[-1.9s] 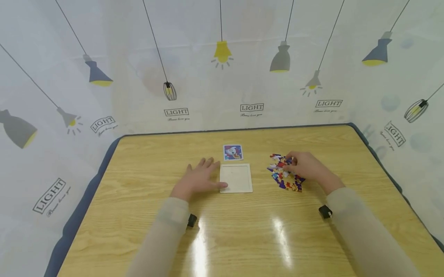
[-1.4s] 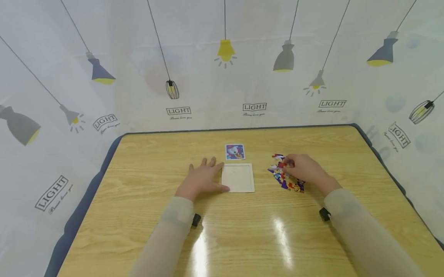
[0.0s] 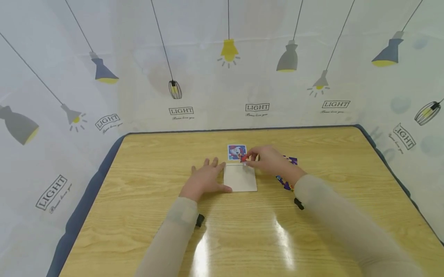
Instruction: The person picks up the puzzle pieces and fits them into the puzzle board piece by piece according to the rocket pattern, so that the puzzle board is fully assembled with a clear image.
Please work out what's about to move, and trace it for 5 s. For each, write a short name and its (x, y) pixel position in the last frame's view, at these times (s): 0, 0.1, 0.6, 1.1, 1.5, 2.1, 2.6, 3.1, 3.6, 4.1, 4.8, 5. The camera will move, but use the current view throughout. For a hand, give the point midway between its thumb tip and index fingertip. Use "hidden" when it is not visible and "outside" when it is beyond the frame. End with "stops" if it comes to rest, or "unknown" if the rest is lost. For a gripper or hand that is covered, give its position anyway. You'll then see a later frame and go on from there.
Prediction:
red corner puzzle piece: (244, 158) (239, 162) (230, 169) stops
red, white and purple puzzle piece: (281, 158) (281, 158) (281, 158) (281, 158) (281, 158) (281, 158) (281, 158) (281, 157) (282, 157) (277, 150) (242, 159) (239, 164)
right hand: (246, 160) (240, 164) (232, 169) (232, 169) (244, 154) (275, 145) (281, 155) (281, 157) (281, 158) (277, 151) (244, 159) (242, 163)

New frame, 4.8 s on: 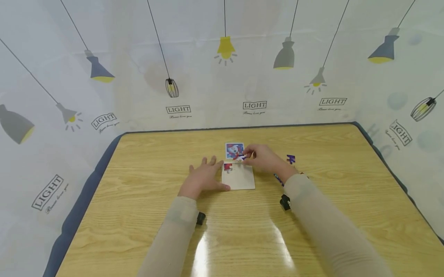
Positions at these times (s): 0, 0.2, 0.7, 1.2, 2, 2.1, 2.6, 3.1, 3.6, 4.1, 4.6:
red, white and purple puzzle piece: (240, 158) (237, 162) (236, 165) stops
right hand: (242, 158) (240, 161) (238, 164) (239, 165) (237, 165) (237, 165) (237, 166) (237, 166) (255, 149) (280, 145) (289, 154)

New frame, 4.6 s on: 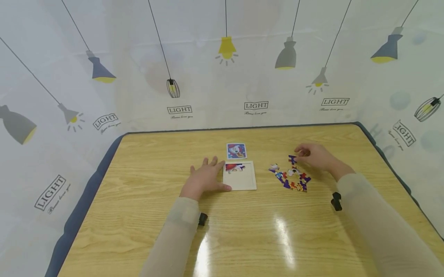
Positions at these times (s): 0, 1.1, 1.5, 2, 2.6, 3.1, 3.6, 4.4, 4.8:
dark purple corner puzzle piece: (293, 159) (293, 159) (293, 159) (294, 158) (265, 153) (249, 161) (246, 166) stops
right hand: (291, 155) (291, 159) (292, 159) (292, 157) (265, 152) (250, 160) (247, 164) stops

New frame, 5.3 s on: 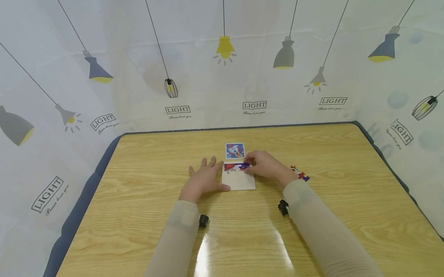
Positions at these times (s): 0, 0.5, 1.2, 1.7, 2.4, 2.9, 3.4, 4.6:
white puzzle piece with purple edge: (272, 167) (272, 167) (272, 167) (272, 167) (267, 165) (267, 165) (266, 163) (231, 169)
right hand: (243, 166) (243, 166) (260, 154) (271, 159) (266, 163) (267, 165) (266, 164) (235, 167)

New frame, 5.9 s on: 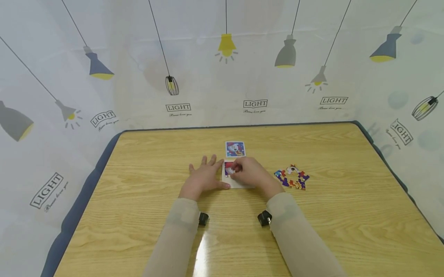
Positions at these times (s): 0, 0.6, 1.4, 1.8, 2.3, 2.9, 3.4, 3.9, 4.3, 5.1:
white puzzle piece with dark spot: (291, 169) (291, 169) (291, 169) (291, 169) (291, 169) (291, 169) (288, 168) (283, 164) stops
right hand: (231, 172) (231, 172) (236, 164) (244, 163) (278, 159) (291, 164) (287, 166) (284, 164) (280, 164) (277, 159)

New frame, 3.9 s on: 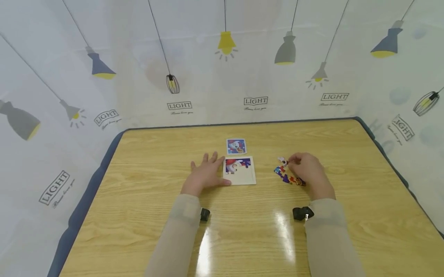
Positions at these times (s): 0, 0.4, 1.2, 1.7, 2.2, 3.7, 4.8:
white puzzle piece with dark spot: (283, 162) (283, 160) (282, 159) (280, 159) (283, 156) (238, 167) (237, 169)
right hand: (285, 161) (280, 162) (277, 157) (275, 158) (278, 155) (237, 168) (236, 168)

